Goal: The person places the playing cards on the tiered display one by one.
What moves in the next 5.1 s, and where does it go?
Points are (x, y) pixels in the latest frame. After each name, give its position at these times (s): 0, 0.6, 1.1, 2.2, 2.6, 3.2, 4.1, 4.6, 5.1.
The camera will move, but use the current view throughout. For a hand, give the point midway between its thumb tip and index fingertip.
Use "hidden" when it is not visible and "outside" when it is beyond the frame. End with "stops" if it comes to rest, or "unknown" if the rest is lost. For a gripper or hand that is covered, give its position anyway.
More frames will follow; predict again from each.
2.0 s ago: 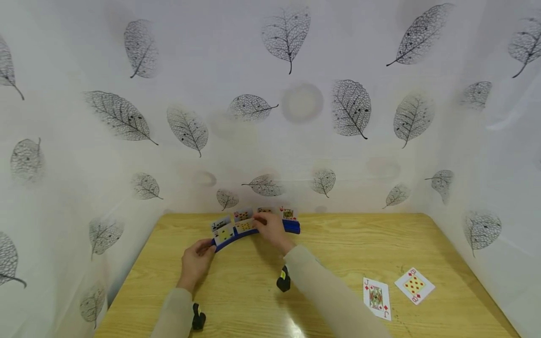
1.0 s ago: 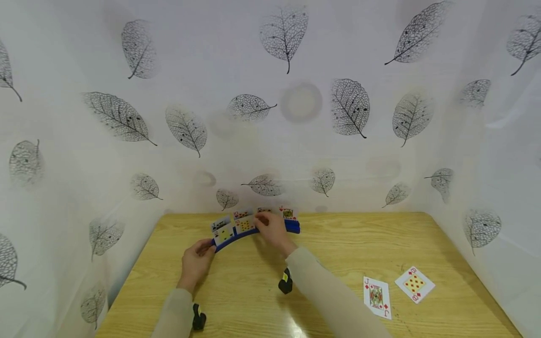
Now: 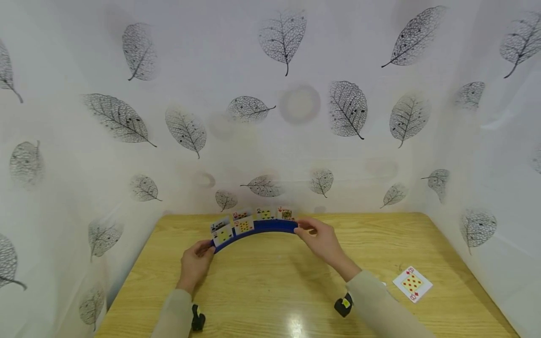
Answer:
jack of diamonds playing card: (375, 297) (375, 297) (375, 297) (375, 297) (375, 297) (375, 293) (365, 286) (342, 272) (318, 261)
right hand: (295, 226) (329, 244) (353, 262) (379, 294) (378, 294) (376, 292) (373, 281) (349, 270) (325, 257)

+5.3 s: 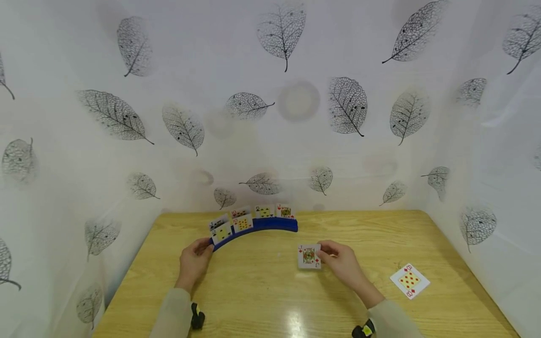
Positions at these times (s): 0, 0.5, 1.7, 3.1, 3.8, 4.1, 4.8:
jack of diamonds playing card: (309, 256) (293, 240) (267, 222) stops
right hand: (316, 250) (300, 235) (273, 218) (269, 217) (270, 217) (271, 218) (293, 223)

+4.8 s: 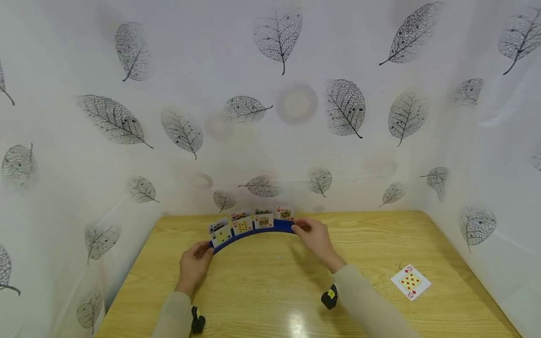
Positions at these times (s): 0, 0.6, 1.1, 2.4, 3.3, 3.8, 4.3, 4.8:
right hand: (292, 225) (333, 234) (365, 246) (415, 279) (418, 283) (420, 285) (416, 282) (412, 272)

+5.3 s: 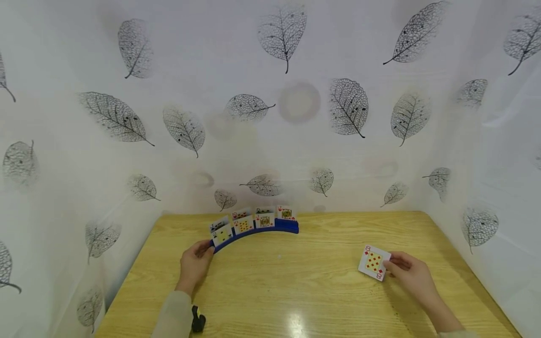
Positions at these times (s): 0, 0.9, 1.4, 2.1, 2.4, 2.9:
ten of diamonds playing card: (374, 263) (324, 236) (305, 226) (290, 222) stops
right hand: (385, 260) (332, 234) (314, 223) (299, 219) stops

